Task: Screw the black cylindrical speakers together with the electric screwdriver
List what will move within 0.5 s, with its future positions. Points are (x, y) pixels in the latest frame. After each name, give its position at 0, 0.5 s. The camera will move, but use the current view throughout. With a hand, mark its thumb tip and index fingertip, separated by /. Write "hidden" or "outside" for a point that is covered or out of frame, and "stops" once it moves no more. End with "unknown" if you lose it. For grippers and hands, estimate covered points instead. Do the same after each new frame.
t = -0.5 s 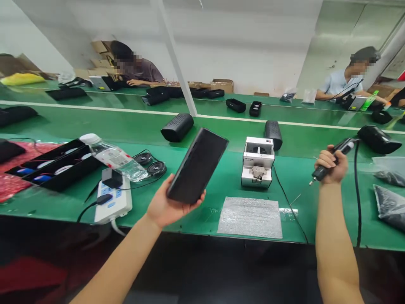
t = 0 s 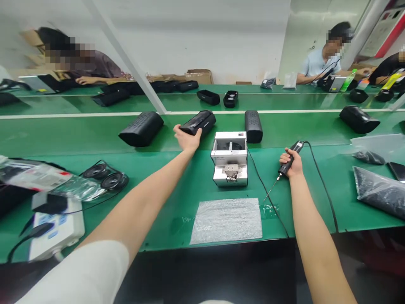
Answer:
left hand: (199, 132)/(181, 127) (227, 179)/(230, 172)

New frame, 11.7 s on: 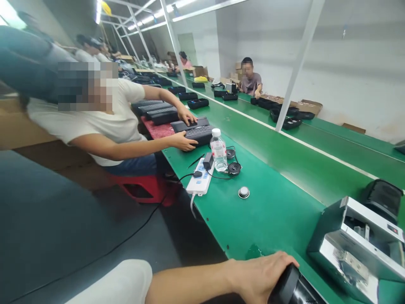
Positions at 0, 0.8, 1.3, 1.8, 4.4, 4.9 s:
black cylindrical speaker: (297, 290) outside outside outside outside outside

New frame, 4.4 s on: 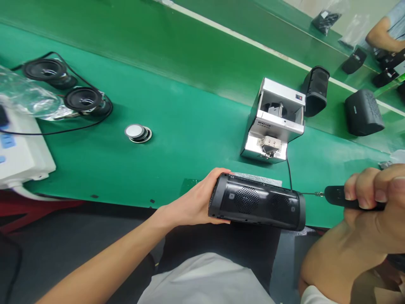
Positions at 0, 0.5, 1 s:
black electric screwdriver: hidden (378, 193) outside
black cylindrical speaker: (257, 202) (259, 200) (266, 204)
left hand: (231, 221)/(231, 175) (232, 221)/(232, 173) (241, 220)/(241, 169)

